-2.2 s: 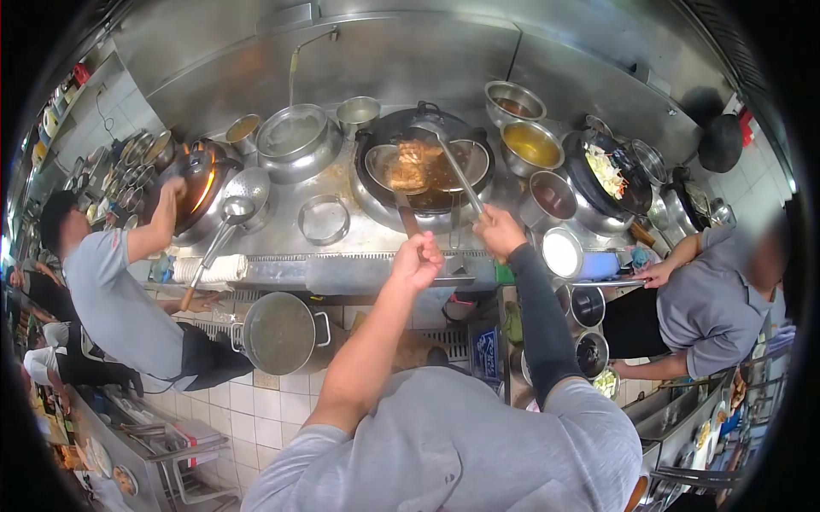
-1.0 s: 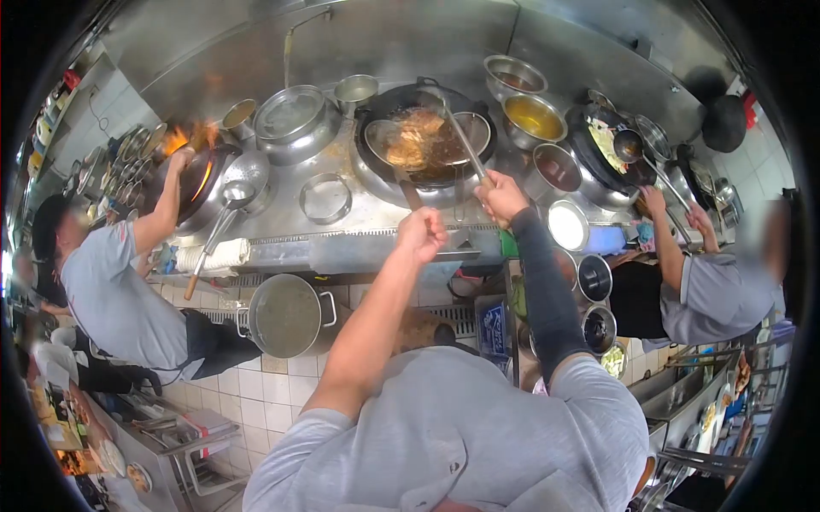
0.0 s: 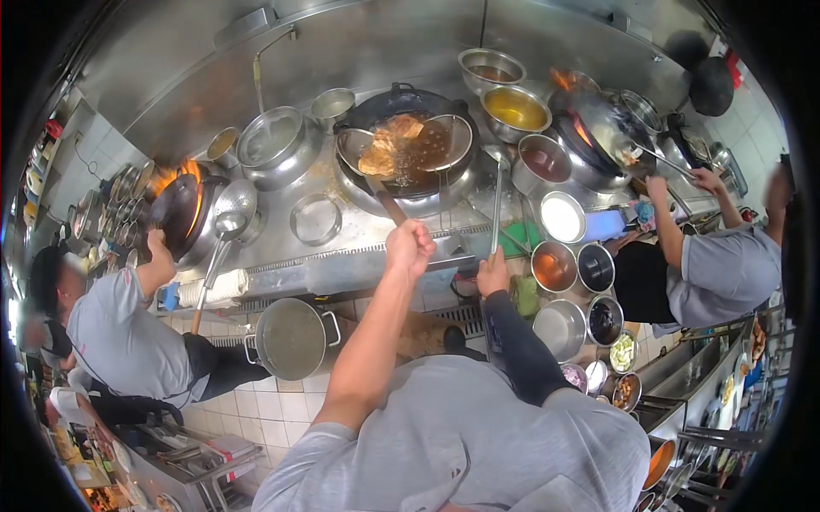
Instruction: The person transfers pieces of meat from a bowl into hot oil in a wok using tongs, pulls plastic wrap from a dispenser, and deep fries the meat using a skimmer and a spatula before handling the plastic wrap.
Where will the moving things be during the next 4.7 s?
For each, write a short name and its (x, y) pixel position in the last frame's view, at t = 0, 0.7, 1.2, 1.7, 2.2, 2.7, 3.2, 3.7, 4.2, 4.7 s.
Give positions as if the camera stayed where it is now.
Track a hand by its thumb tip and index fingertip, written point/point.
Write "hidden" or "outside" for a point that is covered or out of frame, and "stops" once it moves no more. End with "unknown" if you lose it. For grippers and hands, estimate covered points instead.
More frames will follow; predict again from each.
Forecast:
wire-handled mesh skimmer: (442, 168) (442, 168) (465, 159) (449, 131) (449, 130) (460, 130) (462, 146) (458, 147) (448, 141) (455, 145)
long steel ladle with wooden grip: (497, 211) (485, 238) stops
left hand: (419, 222)/(419, 224) (428, 227)/(428, 227) (418, 226)/(417, 226) (416, 228)/(415, 229) (410, 229)/(410, 228) (417, 225)/(417, 223) (406, 219)/(406, 218) (386, 243)/(401, 246) (355, 390)/(355, 391) (362, 388)/(364, 389)
right hand: (485, 261)/(503, 245) (444, 198)/(439, 208) (477, 200)/(473, 195) (462, 188)/(460, 189) (462, 181)/(461, 180) (474, 175)/(470, 174) (476, 192)/(473, 189) (459, 197)/(460, 187) (457, 194)/(455, 186) (458, 201)/(456, 193)

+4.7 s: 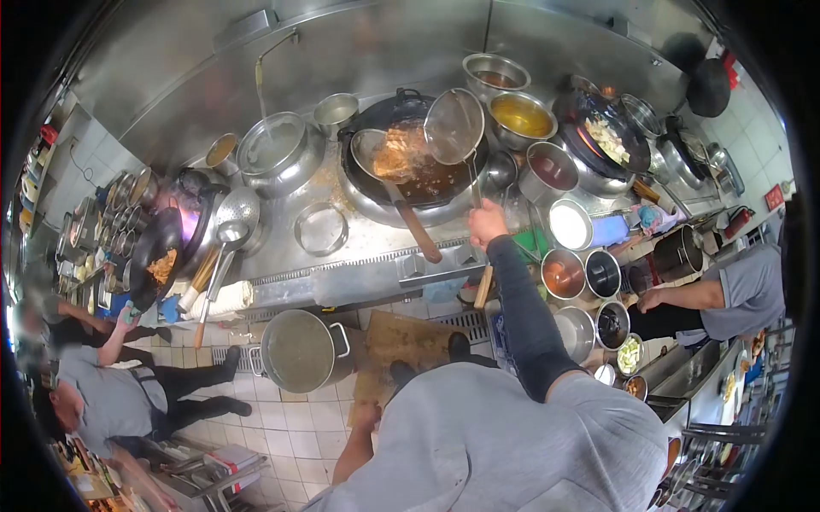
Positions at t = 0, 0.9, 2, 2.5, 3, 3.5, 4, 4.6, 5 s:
wire-handled mesh skimmer: (468, 155) (490, 150) (483, 147) (446, 147) (440, 157) stops
light blue cloth: (443, 291) (443, 291) (443, 291) (443, 291) (443, 291) (443, 291) (443, 291) (443, 291) (443, 309)
left hand: (374, 400)/(376, 401) (371, 405)/(373, 406) (373, 402)/(374, 403) (377, 402)/(376, 405) (380, 403)/(377, 400) (370, 393)/(368, 390) (381, 407)/(380, 411) (444, 294)/(429, 294) (442, 344)/(440, 344)
right hand: (474, 212)/(472, 205) (499, 210)/(494, 204) (492, 207)/(489, 204) (474, 215)/(478, 199) (524, 239)/(524, 226) (508, 364)/(503, 364) (491, 435)/(482, 431) (520, 395)/(514, 392) (522, 373)/(515, 371)

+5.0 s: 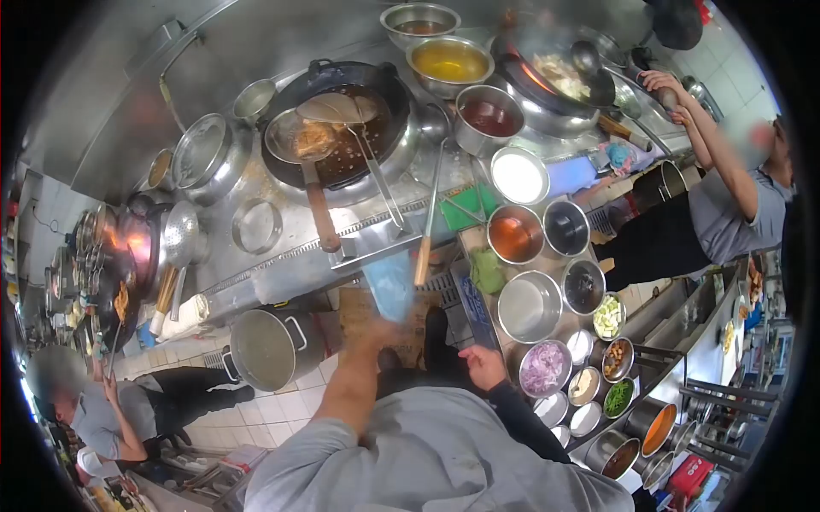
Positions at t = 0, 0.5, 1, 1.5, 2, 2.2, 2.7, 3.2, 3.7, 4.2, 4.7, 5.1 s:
light blue cloth: (391, 287) (397, 310) (389, 331) (389, 325) (390, 324) (390, 322) (387, 326) (390, 321) (384, 322) (388, 310) (401, 289) (386, 275)
left hand: (394, 325)/(394, 324) (411, 357)/(412, 361) (395, 379)/(401, 374) (401, 369)/(406, 364) (401, 371)/(405, 369) (395, 372)/(399, 368) (377, 370)/(377, 371) (369, 369)/(364, 377) (353, 375)/(355, 385) (381, 356)/(381, 359) (358, 299)/(367, 304) (318, 225)/(346, 222)
right hand: (473, 356)/(465, 354) (422, 353)/(427, 347) (406, 363)/(408, 363) (404, 365)/(409, 361) (404, 366)/(411, 361) (409, 364)/(415, 358) (394, 367)/(400, 361) (408, 357)/(413, 355) (397, 365)/(394, 363) (404, 352)/(403, 344) (427, 312)/(427, 309) (444, 297)/(443, 300)

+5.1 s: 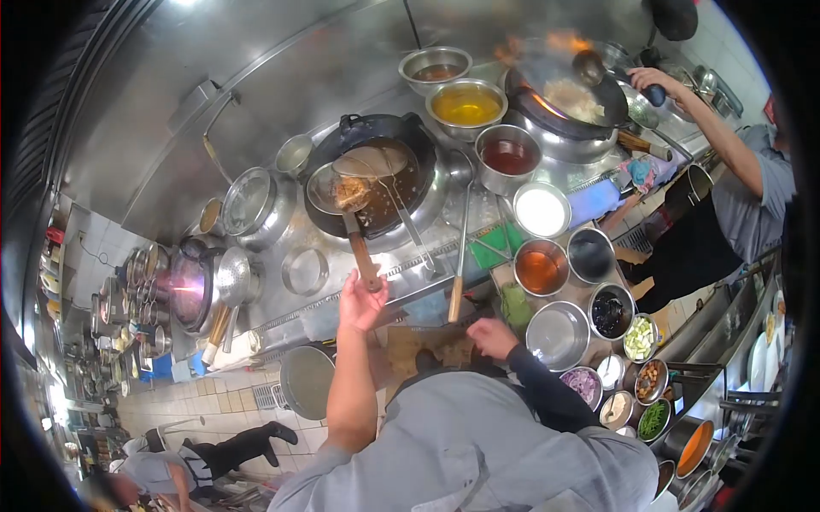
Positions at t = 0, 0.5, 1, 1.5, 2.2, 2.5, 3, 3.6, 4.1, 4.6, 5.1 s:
wooden-handled mesh strainer: (348, 216) (349, 216) (339, 217) (339, 207) (331, 221) (335, 222) (337, 224) (321, 216) stops
wire-handled mesh skimmer: (383, 178) (383, 178) (383, 161) (417, 180) (409, 175) (392, 179) (404, 162) (416, 165) (380, 188) (380, 193) (373, 200)
left hand: (355, 271)/(380, 268) (363, 256)/(365, 255) (342, 258)/(347, 258) (341, 261)/(344, 261) (330, 268)/(335, 267) (336, 266)/(341, 264) (339, 270)/(343, 269) (326, 265)/(330, 265) (336, 271)/(334, 274) (338, 262)/(336, 268) (350, 268)/(348, 273)
right hand: (473, 331)/(473, 334) (402, 266)/(418, 231) (404, 249)/(407, 236) (425, 254)/(421, 241) (421, 253)/(419, 241) (410, 268)/(411, 252) (422, 247)/(421, 232) (437, 251)/(437, 234) (395, 268)/(393, 253) (380, 270)/(378, 261) (369, 274)/(366, 262)

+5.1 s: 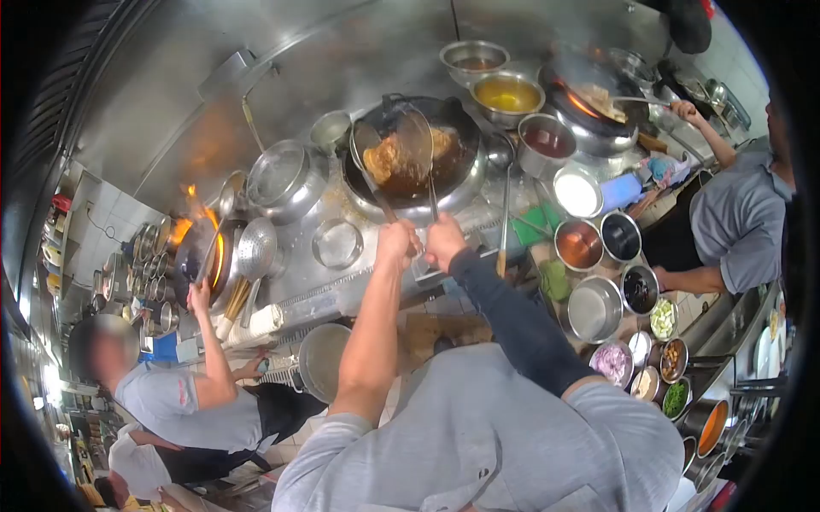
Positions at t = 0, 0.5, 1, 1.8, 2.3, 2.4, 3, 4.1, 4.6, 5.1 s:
wooden-handled mesh strainer: (370, 183) (373, 175) (374, 180) (366, 183) (369, 183) (368, 180) (360, 174) (360, 184) (366, 191) (397, 188)
wire-handled mesh skimmer: (425, 169) (427, 175) (427, 181) (433, 162) (448, 169) (446, 167) (442, 151) (464, 170) (442, 154) (467, 146)
left hand: (410, 226)/(410, 230) (417, 231)/(416, 238) (413, 233)/(415, 238) (406, 241)/(397, 234) (403, 240)/(395, 234) (403, 239)/(395, 232) (393, 232)/(385, 225) (397, 255)/(390, 242) (401, 259)/(396, 249) (425, 265)/(423, 252)
right hand: (431, 232)/(427, 221) (428, 236)/(430, 222) (424, 233)/(429, 226) (455, 217)/(455, 203) (477, 226)/(474, 212) (476, 224)/(474, 208) (476, 220)/(473, 204) (510, 240)/(507, 225) (486, 220)/(482, 202) (495, 201)/(494, 187)

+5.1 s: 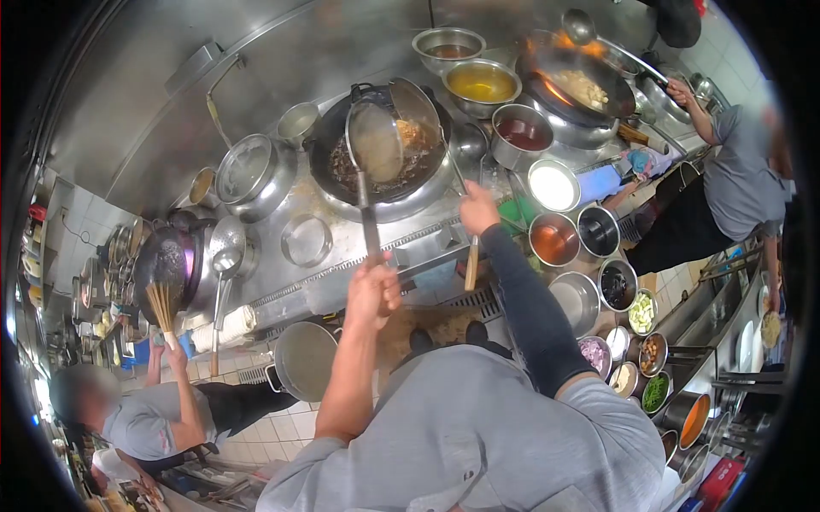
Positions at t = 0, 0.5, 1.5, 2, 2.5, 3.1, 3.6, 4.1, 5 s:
wooden-handled mesh strainer: (363, 186) (341, 170) (307, 262) (323, 264) stops
wire-handled mesh skimmer: (438, 138) (434, 132) (412, 121) (415, 126) (380, 157) (364, 167) stops
left hand: (391, 271)/(389, 257) (382, 258)/(374, 241) (336, 312)/(339, 297) (363, 312)/(370, 306) (372, 363)/(377, 364) (403, 360)/(403, 362) (463, 292)/(463, 279) (481, 268)/(480, 261) (478, 264)/(474, 268)
right hand: (466, 198)/(465, 183) (475, 214)/(474, 195) (443, 188)/(439, 174) (444, 195)/(442, 182) (370, 242)/(385, 209) (476, 328)/(470, 318) (515, 327)/(509, 319) (525, 342)/(523, 336) (529, 350)/(527, 345)

